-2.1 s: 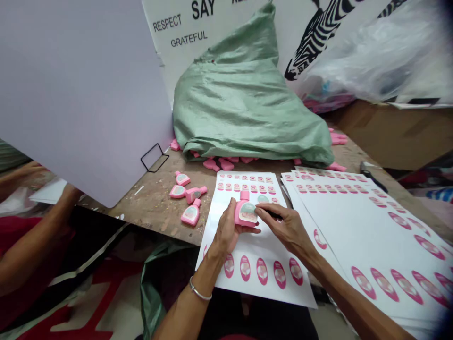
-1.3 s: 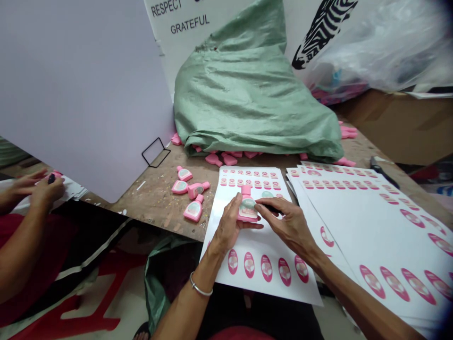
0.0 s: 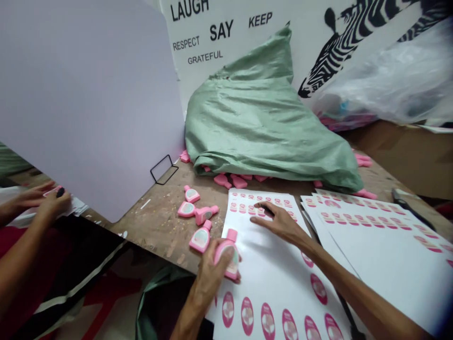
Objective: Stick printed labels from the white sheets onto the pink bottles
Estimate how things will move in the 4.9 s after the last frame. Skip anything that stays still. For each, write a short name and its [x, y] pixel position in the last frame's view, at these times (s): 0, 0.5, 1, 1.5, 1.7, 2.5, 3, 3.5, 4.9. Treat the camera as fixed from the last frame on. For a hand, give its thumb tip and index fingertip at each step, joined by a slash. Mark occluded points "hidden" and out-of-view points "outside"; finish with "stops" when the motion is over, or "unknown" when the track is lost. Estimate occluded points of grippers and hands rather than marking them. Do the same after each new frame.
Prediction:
pink bottle: [228, 255] [213, 226] [213, 231] stops
pink bottle: [222, 180] [243, 187] [274, 236] [284, 229] [282, 229] [280, 228] [287, 238] [284, 242] [213, 230]
black tweezers: [266, 212] [254, 191] [316, 223] [305, 228] [300, 227] [308, 227] [325, 243] [320, 252] outside
white label sheet: [273, 269] [273, 269] [273, 269] [273, 269] [273, 269] [273, 269] [273, 269] [273, 269] [263, 259]
green printed label: [228, 257] [221, 244] [215, 233] stops
green printed label: [283, 227] [283, 227] [283, 227] [283, 227] [283, 227] [284, 224] [288, 234] [281, 240] hidden
left hand: [235, 247]/[235, 250] [220, 218]/[220, 212] [285, 232]/[276, 229] [292, 226]/[283, 223] [291, 225]/[283, 222] [288, 222]/[279, 219] [272, 219]/[288, 230] [267, 222]/[291, 236] [216, 226]/[212, 225]
right hand: [251, 217]/[254, 206] [240, 197]/[250, 191] [311, 221]/[309, 222] [299, 226]/[299, 230] [293, 227]/[297, 228] [294, 224]/[299, 227] [306, 237]/[299, 224] [297, 244]/[290, 238] outside/[354, 321]

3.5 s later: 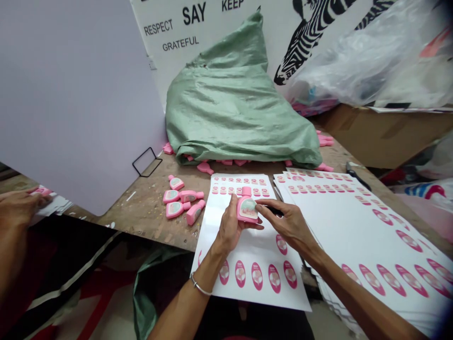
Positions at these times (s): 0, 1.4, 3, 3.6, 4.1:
pink bottle: [247, 207] [195, 210] stops
pink bottle: [205, 168] [205, 168] [205, 168] [216, 198] [237, 211]
black tweezers: [275, 211] [306, 275] hidden [232, 181] [266, 191]
white label sheet: [248, 235] [243, 231] hidden [346, 225] [346, 225]
green printed label: [248, 208] hidden [190, 212] stops
left hand: [235, 193]/[255, 203] [197, 206]/[194, 207] [222, 242]/[217, 225] [194, 202]/[200, 200] [241, 201]/[244, 207]
right hand: [258, 207]/[255, 205] [290, 282]/[303, 260] unknown

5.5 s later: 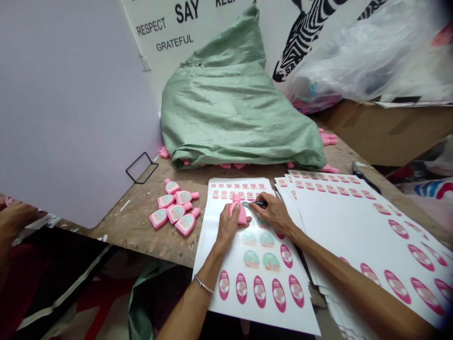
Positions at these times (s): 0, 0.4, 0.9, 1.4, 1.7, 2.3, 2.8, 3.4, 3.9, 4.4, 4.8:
pink bottle: [239, 212] [238, 212] [237, 211] [235, 224] [234, 226] [234, 226] [233, 228] [232, 238] [204, 240] [179, 214] [174, 219]
black tweezers: [259, 203] [257, 205] [269, 198] [264, 223] [261, 227] [260, 227] [257, 227] [263, 215] [240, 200] [243, 194] [246, 191]
green printed label: [246, 205] [246, 205] [251, 197] [239, 223] [236, 226] [235, 228] [234, 230] [234, 239] [206, 242] [178, 215] [173, 219]
left hand: [240, 203]/[241, 206] [239, 203]/[240, 206] [235, 203]/[238, 206] [222, 213]/[242, 219] [220, 214]/[240, 217] [220, 214]/[243, 217] [225, 218]/[242, 222] [245, 247]/[243, 233] [209, 229]/[215, 234] [180, 210]/[179, 206] [212, 205]/[214, 204]
right hand: [252, 203]/[257, 204] [252, 205]/[257, 205] [257, 197]/[262, 200] [247, 222]/[245, 213] [245, 226]/[242, 218] [244, 226]/[243, 218] [243, 226]/[242, 218] [246, 225]/[252, 198] [231, 201]/[232, 196] [234, 169]/[240, 171] [235, 196]/[244, 187]

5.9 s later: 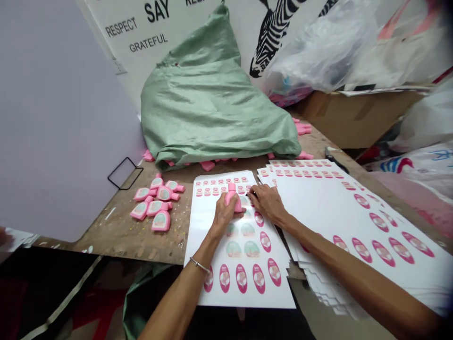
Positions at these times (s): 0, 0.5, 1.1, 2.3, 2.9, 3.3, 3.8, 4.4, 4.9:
pink bottle: [234, 200] [232, 199] [228, 209] [229, 215] [229, 229] [177, 217] stops
pink bottle: [207, 165] [207, 165] [207, 165] [207, 165] [207, 165] [207, 165] [204, 178] [218, 224] [217, 222]
black tweezers: [251, 195] [251, 196] [258, 201] [253, 213] [243, 213] [221, 171] [215, 178] [247, 211] [242, 215]
green printed label: [244, 200] [241, 200] [238, 208] [226, 218] [226, 234] [179, 220] [176, 218] [172, 216] [172, 216]
left hand: [240, 193]/[237, 196] [236, 192]/[234, 195] [216, 196]/[235, 206] [221, 205]/[237, 209] [247, 245]/[241, 227] [177, 212]/[179, 213] [185, 202]/[188, 200] [223, 216]/[223, 219] [221, 214]/[222, 217]
right hand: [251, 194]/[251, 196] [246, 197]/[252, 196] [248, 200]/[245, 195] [236, 211]/[235, 207] [224, 225]/[229, 203] [214, 178]/[220, 173] [205, 186]/[213, 179] [244, 211]/[245, 211] [238, 214]/[239, 217]

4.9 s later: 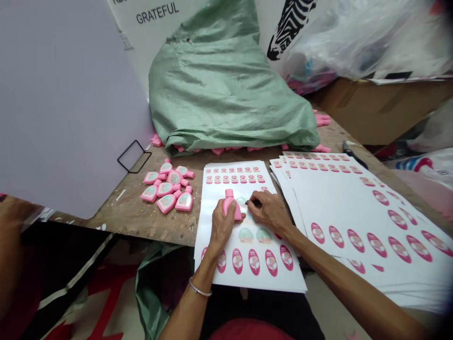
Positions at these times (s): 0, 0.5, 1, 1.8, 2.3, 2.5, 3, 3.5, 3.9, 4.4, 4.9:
black tweezers: [255, 203] [255, 199] [256, 197] [254, 196] [255, 195] [252, 195] [262, 193] [260, 203] [255, 206] [251, 204] [250, 204]
green printed label: [241, 202] [241, 202] [241, 202] [241, 202] [241, 202] [242, 201] [244, 198] [235, 210] [233, 215] stops
left hand: [236, 200]/[235, 203] [236, 200]/[234, 203] [234, 200]/[234, 203] [235, 199]/[234, 203] [236, 199]/[234, 203] [237, 200]/[235, 202] [234, 199]/[233, 201] [218, 200]/[239, 205] [218, 200]/[240, 206] [218, 199]/[239, 203] [232, 209]/[236, 204]
right hand: [250, 202]/[252, 205] [253, 197]/[254, 201] [251, 198]/[254, 199] [250, 196]/[250, 198] [248, 195]/[250, 196] [245, 196]/[249, 197] [249, 192]/[255, 194] [241, 202]/[238, 199] [240, 206]/[235, 201] [237, 204]/[234, 200] [236, 205]/[233, 200]

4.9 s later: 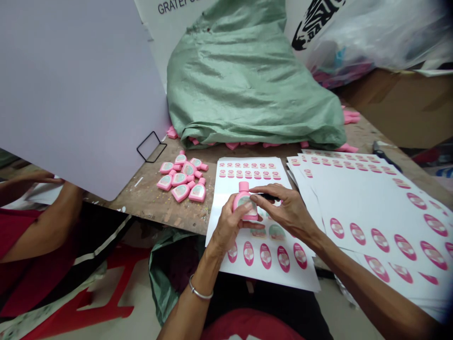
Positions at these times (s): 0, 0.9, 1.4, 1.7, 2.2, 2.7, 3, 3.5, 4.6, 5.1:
pink bottle: [246, 204] [250, 217] [231, 206] [199, 188] [211, 180] [209, 185] stops
black tweezers: [268, 197] [271, 187] [262, 195] [275, 154] [275, 165] [274, 183] [287, 193] [288, 198] [286, 196] [308, 194]
green printed label: [246, 205] [250, 219] [232, 206] [223, 194] [211, 179] [209, 184] stops
green printed label: [272, 201] [272, 201] [272, 201] [272, 201] [272, 201] [272, 201] [272, 201] [272, 201] [273, 197] [281, 189]
left hand: [249, 201]/[253, 197] [262, 231]/[260, 211] [225, 196]/[231, 201] [200, 182]/[195, 179] [212, 182]/[211, 176] [268, 195]/[265, 194] [273, 194]/[268, 198] [273, 193]/[268, 195] [272, 192]/[268, 195] [253, 187]/[263, 193]
right hand: [253, 197]/[249, 192] [251, 195]/[257, 181] [251, 208]/[255, 186] [272, 151]/[268, 152] [270, 148]/[266, 144] [263, 182]/[265, 184] [285, 192]/[284, 193] [284, 196]/[284, 198] [279, 196]/[284, 196] [291, 190]/[293, 192]

